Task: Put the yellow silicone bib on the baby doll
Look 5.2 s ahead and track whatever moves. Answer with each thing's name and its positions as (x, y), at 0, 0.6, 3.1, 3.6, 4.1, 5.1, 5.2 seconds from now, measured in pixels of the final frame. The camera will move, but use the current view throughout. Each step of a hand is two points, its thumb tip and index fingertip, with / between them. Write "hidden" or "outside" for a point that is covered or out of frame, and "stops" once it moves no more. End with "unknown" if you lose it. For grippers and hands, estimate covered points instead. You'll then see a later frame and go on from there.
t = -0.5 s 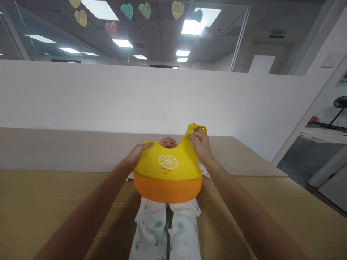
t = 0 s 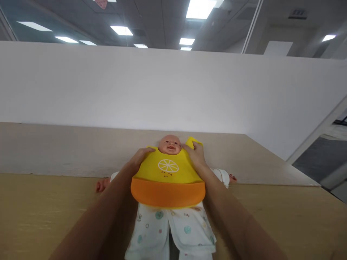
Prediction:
yellow silicone bib: (168, 176) (169, 181) (172, 190) stops
baby doll in white pajamas: (169, 213) (169, 213) (175, 239) (175, 239) (176, 239) stops
left hand: (157, 152)/(158, 154) (156, 154)/(162, 154) (159, 152)/(162, 146) (156, 155)/(152, 141) (155, 158)/(157, 146) stops

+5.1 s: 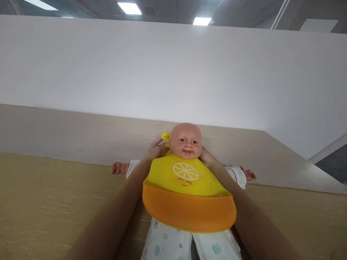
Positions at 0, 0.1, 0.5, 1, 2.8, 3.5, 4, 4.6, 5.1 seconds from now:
baby doll in white pajamas: (191, 235) (191, 235) (191, 235) (192, 236) (193, 236) (195, 237) (196, 239) stops
left hand: (169, 149)/(169, 138) (169, 148)/(169, 138) (169, 141)/(166, 141) (169, 143)/(166, 143) (171, 144)/(168, 147) (168, 144)/(170, 144) (166, 142)/(171, 141) (165, 141)/(172, 140) (164, 141)/(169, 140)

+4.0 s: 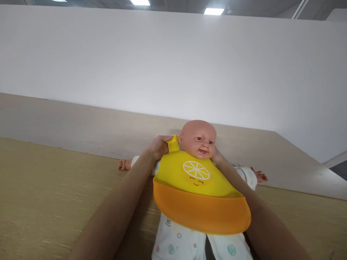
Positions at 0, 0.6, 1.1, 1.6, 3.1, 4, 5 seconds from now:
left hand: (175, 138)/(179, 138) (173, 137)/(180, 137) (172, 137)/(177, 137) (173, 137)/(178, 138) (177, 153)/(168, 152) (175, 140)/(171, 144) (176, 138)/(176, 140)

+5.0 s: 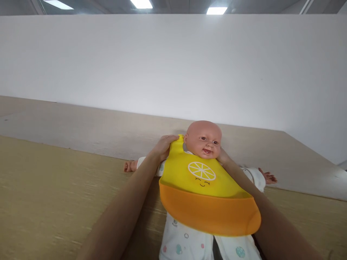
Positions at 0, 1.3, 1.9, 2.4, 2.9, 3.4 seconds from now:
yellow silicone bib: (203, 186) (199, 184) (197, 184) (195, 183) stops
baby doll in white pajamas: (210, 237) (204, 234) (200, 236) (198, 232) (196, 225) (197, 220)
left hand: (181, 139)/(181, 140) (180, 140)/(181, 143) (181, 146)/(183, 148) (179, 145)/(180, 149) (179, 147)/(178, 151) (178, 157)/(178, 158)
right hand: (205, 145)/(204, 146) (209, 148)/(202, 142) (210, 149)/(205, 149) (207, 152)/(202, 151) (208, 151)/(205, 152) (227, 170)/(221, 166)

